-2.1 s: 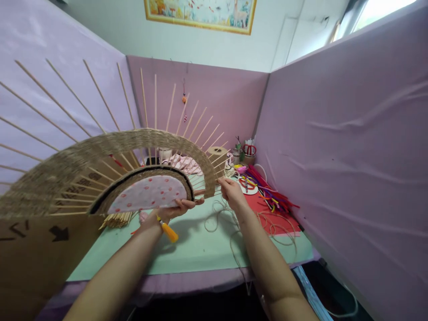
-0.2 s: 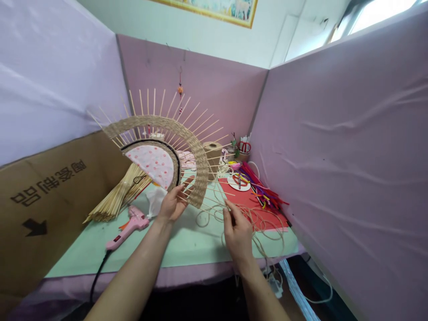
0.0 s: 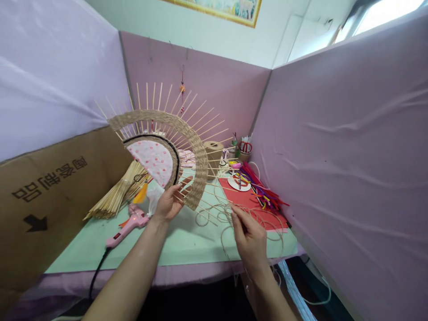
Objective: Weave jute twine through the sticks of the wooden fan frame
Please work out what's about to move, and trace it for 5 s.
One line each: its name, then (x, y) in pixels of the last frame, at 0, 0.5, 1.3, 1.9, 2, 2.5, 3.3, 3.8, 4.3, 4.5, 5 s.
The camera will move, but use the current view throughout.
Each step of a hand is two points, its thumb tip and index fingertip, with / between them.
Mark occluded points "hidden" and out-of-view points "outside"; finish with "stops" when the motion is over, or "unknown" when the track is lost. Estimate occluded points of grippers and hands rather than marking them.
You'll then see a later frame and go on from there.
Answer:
semicircular woven stick fan frame: (166, 145) (175, 146) (185, 155) (209, 177) (207, 174) (200, 173) (193, 174) (197, 178) (190, 181) (188, 182) (190, 176)
loose jute twine strand: (224, 217) (235, 220) (236, 219) (250, 220) (256, 222) (261, 222) (252, 225) (247, 223) (244, 226) (242, 224) (240, 224)
left hand: (182, 184)/(191, 178) (179, 186)/(188, 183) (184, 188)/(193, 181) (201, 204)/(213, 198) (200, 202)/(212, 201) (195, 198)/(205, 191) (193, 197)/(201, 192) (197, 203)/(189, 213) (192, 178)/(204, 172) (191, 176)/(198, 176) (198, 170)/(200, 173)
right hand: (234, 217)/(230, 206) (252, 224)/(246, 215) (227, 229)/(219, 222) (216, 227)/(208, 222) (222, 219)/(216, 209) (215, 196)/(215, 196) (216, 187)/(212, 181) (203, 194)/(204, 187) (196, 197)/(196, 187) (196, 200)/(196, 188) (203, 197)/(199, 188)

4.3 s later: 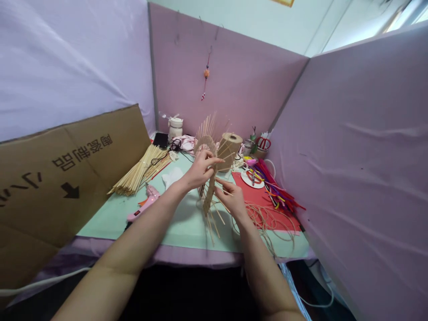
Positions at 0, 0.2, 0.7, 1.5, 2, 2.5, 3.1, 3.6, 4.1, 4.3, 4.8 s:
semicircular woven stick fan frame: (207, 169) (205, 171) (208, 165) (211, 167) (212, 165) (212, 165) (210, 164) (208, 160) (214, 157) stops
loose jute twine strand: (259, 221) (257, 220) (256, 219) (258, 216) (250, 213) (256, 215) (257, 216) (259, 218) (245, 215) (245, 216) (258, 218)
left hand: (210, 167)/(222, 162) (210, 165)/(216, 166) (217, 160)/(218, 163) (221, 174)/(221, 165) (223, 175)/(221, 166) (223, 176)/(222, 166) (222, 191)/(222, 163) (218, 185)/(217, 160) (226, 179)/(226, 156) (228, 176)/(227, 154) (227, 172)/(225, 147)
right hand: (212, 186)/(213, 177) (212, 189)/(213, 178) (219, 187)/(216, 178) (231, 203)/(224, 195) (241, 224)/(236, 220) (231, 213)/(233, 222) (215, 191)/(215, 195) (229, 201)/(229, 207) (248, 221)/(244, 216) (248, 225)/(244, 221) (230, 198)/(231, 207)

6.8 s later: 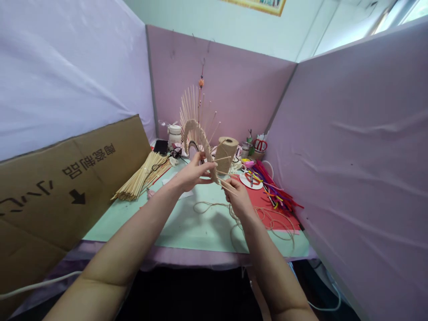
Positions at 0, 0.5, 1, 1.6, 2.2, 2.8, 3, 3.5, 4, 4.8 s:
semicircular woven stick fan frame: (201, 147) (202, 145) (204, 146) (202, 145) (202, 144) (198, 138) (196, 139) (193, 141) (198, 144) (199, 147)
loose jute twine strand: (235, 218) (236, 216) (237, 217) (243, 219) (242, 219) (240, 218) (238, 218) (235, 217) (237, 225) (236, 229)
left hand: (218, 165)/(211, 158) (220, 168)/(213, 159) (224, 175)/(215, 158) (224, 173)/(213, 158) (226, 173)/(215, 157) (210, 164)/(207, 149) (209, 167)/(205, 151) (205, 168)/(203, 151) (216, 180)/(208, 150) (218, 186)/(206, 157)
right hand: (220, 180)/(225, 188) (225, 183)/(229, 193) (227, 184)/(232, 193) (251, 194)/(253, 202) (249, 208)/(247, 213) (231, 184)/(235, 192) (229, 180)/(229, 182) (226, 161)/(223, 163) (235, 179)/(236, 180) (249, 182)/(250, 183)

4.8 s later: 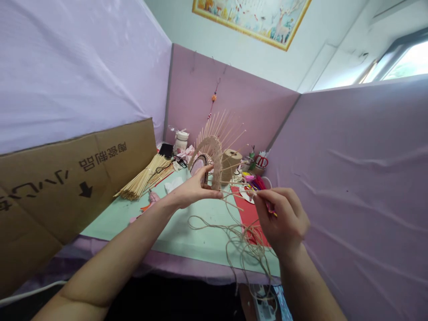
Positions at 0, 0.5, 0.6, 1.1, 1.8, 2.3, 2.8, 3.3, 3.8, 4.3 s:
semicircular woven stick fan frame: (210, 156) (210, 159) (211, 159) (212, 162) (217, 171) (217, 171) (217, 172) stops
loose jute twine strand: (242, 239) (234, 237) (234, 235) (235, 237) (237, 237) (244, 239) (239, 239) (243, 239) (247, 241) (245, 239)
left hand: (225, 195)/(214, 167) (220, 202)/(215, 169) (221, 202)/(215, 169) (228, 213)/(219, 169) (223, 199)/(227, 183) (221, 198)/(226, 184) (224, 207)/(226, 189) (219, 203)/(226, 191) (217, 204)/(226, 191) (216, 205)/(224, 193)
right hand: (257, 196)/(258, 197) (220, 173)/(223, 179) (221, 174)/(223, 179) (227, 175)/(229, 180) (235, 181)/(238, 185) (254, 197)/(259, 203) (232, 187)/(236, 195) (250, 201)/(254, 207) (264, 202)/(260, 200) (248, 191)/(247, 193)

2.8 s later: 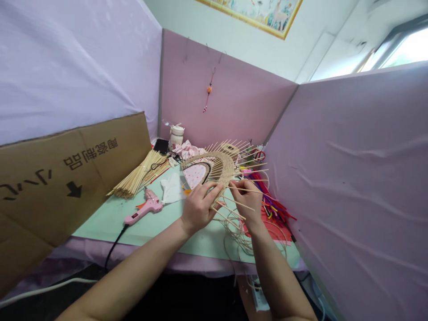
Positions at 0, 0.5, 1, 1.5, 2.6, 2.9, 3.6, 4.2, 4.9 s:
semicircular woven stick fan frame: (214, 167) (214, 167) (213, 168) (212, 169) (211, 169) (210, 169) (209, 170) (209, 170) (210, 178)
loose jute twine strand: (237, 234) (241, 234) (246, 237) (243, 233) (243, 232) (249, 235) (256, 235) (249, 233) (261, 228)
left hand: (222, 202)/(224, 184) (216, 198)/(223, 186) (215, 199)/(223, 186) (213, 201)/(221, 188) (213, 201)/(221, 191) (212, 200)/(219, 191) (209, 203)/(216, 194) (208, 204)/(215, 194) (205, 220)/(219, 207)
right hand: (230, 182)/(234, 190) (248, 195)/(252, 201) (262, 197)/(259, 195) (246, 186)/(245, 187) (241, 185)/(243, 191) (254, 190)/(252, 190) (258, 184)/(257, 185) (252, 180)/(252, 184) (232, 175)/(231, 179)

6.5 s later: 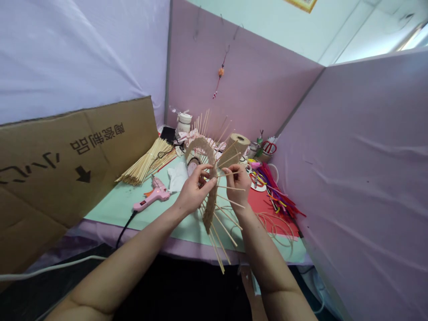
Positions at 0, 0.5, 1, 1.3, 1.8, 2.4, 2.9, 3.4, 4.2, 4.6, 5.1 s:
semicircular woven stick fan frame: (207, 176) (208, 175) (204, 174) (205, 174) (204, 173) (203, 174) (202, 176) (197, 171) (199, 172) (202, 173) (204, 177)
loose jute twine strand: (262, 225) (264, 225) (253, 226) (258, 229) (240, 235) (238, 224) (231, 224) (228, 226) (260, 218) (275, 215) (268, 199)
left hand: (214, 179)/(211, 168) (222, 185)/(208, 186) (213, 184)/(203, 189) (213, 186)/(204, 191) (214, 187)/(205, 192) (213, 188)/(203, 192) (211, 171)/(206, 186) (204, 173)/(194, 183) (205, 177)/(197, 184) (209, 177)/(201, 187) (214, 181)/(204, 190)
right hand: (226, 168)/(227, 172) (221, 170)/(225, 175) (230, 181)/(234, 178) (251, 190)/(249, 195) (243, 189)/(238, 190) (238, 174)/(240, 173) (214, 162)/(216, 168) (213, 188)/(212, 184) unknown

